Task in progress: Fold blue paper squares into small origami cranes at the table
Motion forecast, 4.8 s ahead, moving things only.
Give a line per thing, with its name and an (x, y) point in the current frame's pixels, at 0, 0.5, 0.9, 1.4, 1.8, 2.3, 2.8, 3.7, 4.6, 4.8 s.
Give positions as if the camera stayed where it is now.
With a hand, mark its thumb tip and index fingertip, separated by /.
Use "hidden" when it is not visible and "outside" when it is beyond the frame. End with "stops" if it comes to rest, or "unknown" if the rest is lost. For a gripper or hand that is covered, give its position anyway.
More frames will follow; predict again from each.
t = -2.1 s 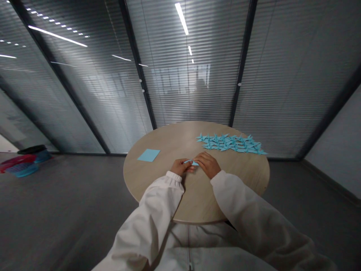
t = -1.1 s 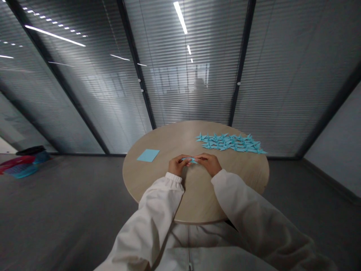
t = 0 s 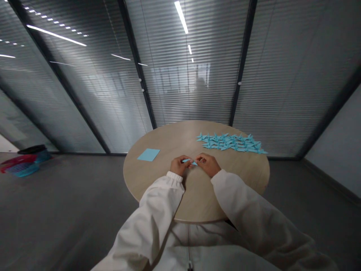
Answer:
left hand: (195, 161)/(192, 161) (194, 161)/(193, 162) (193, 160)/(193, 162) (196, 164)/(191, 160) (194, 162)/(189, 157) (193, 161)/(187, 153) stops

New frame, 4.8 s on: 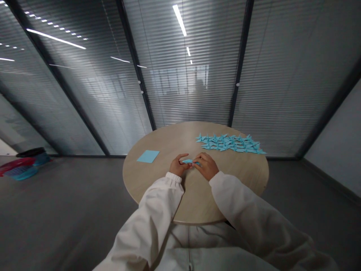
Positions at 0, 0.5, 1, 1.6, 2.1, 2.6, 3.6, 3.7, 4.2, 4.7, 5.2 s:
left hand: (193, 165)/(188, 155) (193, 165)/(191, 153) (192, 164)/(192, 153) (192, 164)/(192, 153) (192, 161)/(192, 158) (192, 161)/(192, 160) (194, 163)/(192, 163) (193, 163)/(191, 163) (194, 163)/(190, 162) (189, 158)/(188, 157) (192, 161)/(190, 159)

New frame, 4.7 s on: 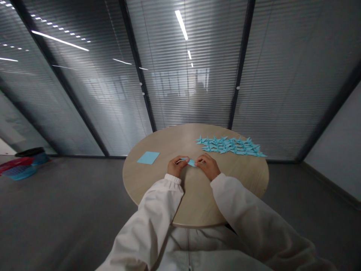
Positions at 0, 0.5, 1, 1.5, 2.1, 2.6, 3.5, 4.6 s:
left hand: (190, 160)/(189, 159) (192, 163)/(191, 160) (195, 165)/(187, 153) (193, 164)/(188, 157) (192, 164)/(186, 150) (193, 162)/(192, 160) (193, 165)/(192, 162) (196, 168)/(194, 165)

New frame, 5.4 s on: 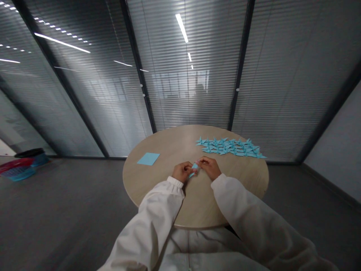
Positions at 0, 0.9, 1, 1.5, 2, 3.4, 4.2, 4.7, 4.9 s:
right hand: (197, 162)/(197, 164) (197, 161)/(198, 165) (198, 160)/(199, 164) (201, 157)/(202, 162) (195, 163)/(198, 169) (194, 175)/(191, 172) (193, 168)/(193, 170) stops

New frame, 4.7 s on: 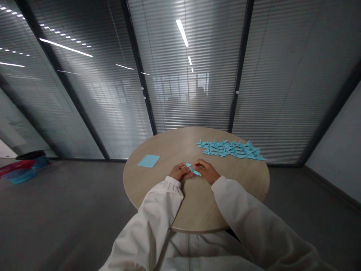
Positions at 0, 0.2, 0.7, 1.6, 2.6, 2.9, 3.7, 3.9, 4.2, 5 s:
left hand: (193, 169)/(189, 167) (194, 170)/(190, 167) (194, 169)/(189, 165) (192, 165)/(190, 166) (192, 165)/(190, 167) (192, 166)/(191, 167) (192, 166)/(191, 167) (193, 166)/(191, 167) (191, 163)/(189, 165) (189, 161)/(190, 163)

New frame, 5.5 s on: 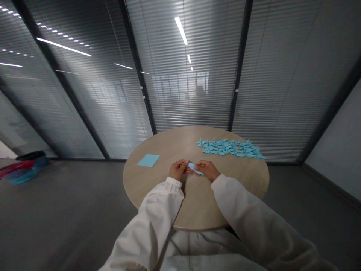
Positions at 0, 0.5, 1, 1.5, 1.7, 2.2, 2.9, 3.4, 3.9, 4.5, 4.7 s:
right hand: (194, 168)/(196, 168) (193, 169)/(195, 170) (192, 169)/(195, 172) (192, 169)/(193, 173) (193, 169)/(195, 174) (192, 169)/(192, 172) (193, 166)/(191, 169) (193, 168)/(192, 172) (193, 168)/(192, 173) stops

